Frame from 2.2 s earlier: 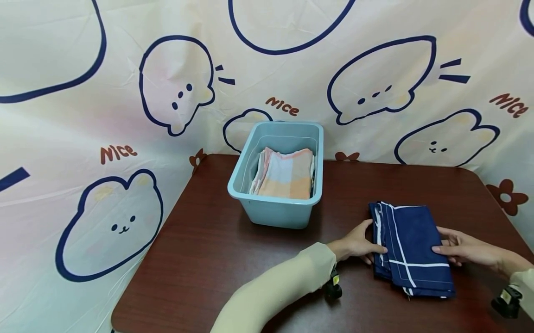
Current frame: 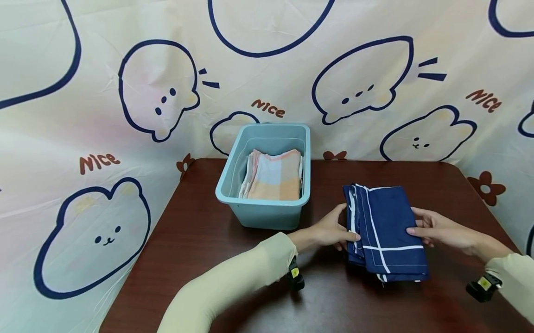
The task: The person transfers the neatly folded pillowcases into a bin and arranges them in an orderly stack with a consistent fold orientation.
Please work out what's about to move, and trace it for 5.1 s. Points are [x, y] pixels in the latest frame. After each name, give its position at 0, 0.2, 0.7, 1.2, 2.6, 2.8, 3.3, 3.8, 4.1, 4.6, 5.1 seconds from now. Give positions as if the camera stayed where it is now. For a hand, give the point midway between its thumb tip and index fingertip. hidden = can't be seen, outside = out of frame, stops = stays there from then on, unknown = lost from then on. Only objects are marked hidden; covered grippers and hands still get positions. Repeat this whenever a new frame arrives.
folded navy pillowcase with white stripes: [385, 231] [384, 231] [383, 227] [382, 222] [372, 204] [371, 200] [358, 190] [340, 181] [333, 177] [318, 167] [303, 159]
left hand: [350, 219] [349, 218] [348, 215] [347, 210] [336, 190] [334, 185] [320, 174] [304, 168] [299, 164] [286, 155] [272, 147]
right hand: [399, 217] [398, 216] [395, 213] [396, 207] [386, 188] [384, 184] [372, 176] [357, 168] [350, 164] [337, 155] [322, 148]

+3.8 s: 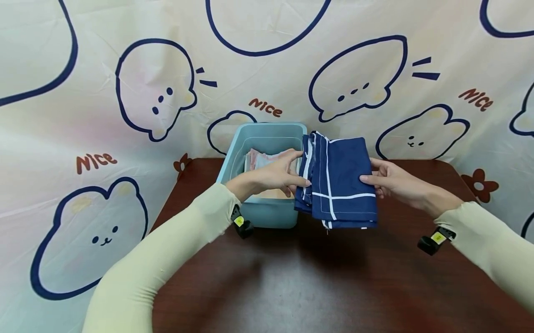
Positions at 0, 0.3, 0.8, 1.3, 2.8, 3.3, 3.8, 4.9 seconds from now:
folded navy pillowcase with white stripes: [337, 179] [330, 175] [315, 165] [300, 157] [276, 155] [270, 158] [270, 162] [272, 167]
left hand: [301, 166] [296, 162] [283, 154] [269, 146] [251, 145] [245, 150] [246, 156] [248, 163]
right hand: [353, 167] [346, 162] [334, 153] [319, 147] [295, 143] [287, 146] [284, 156] [284, 154]

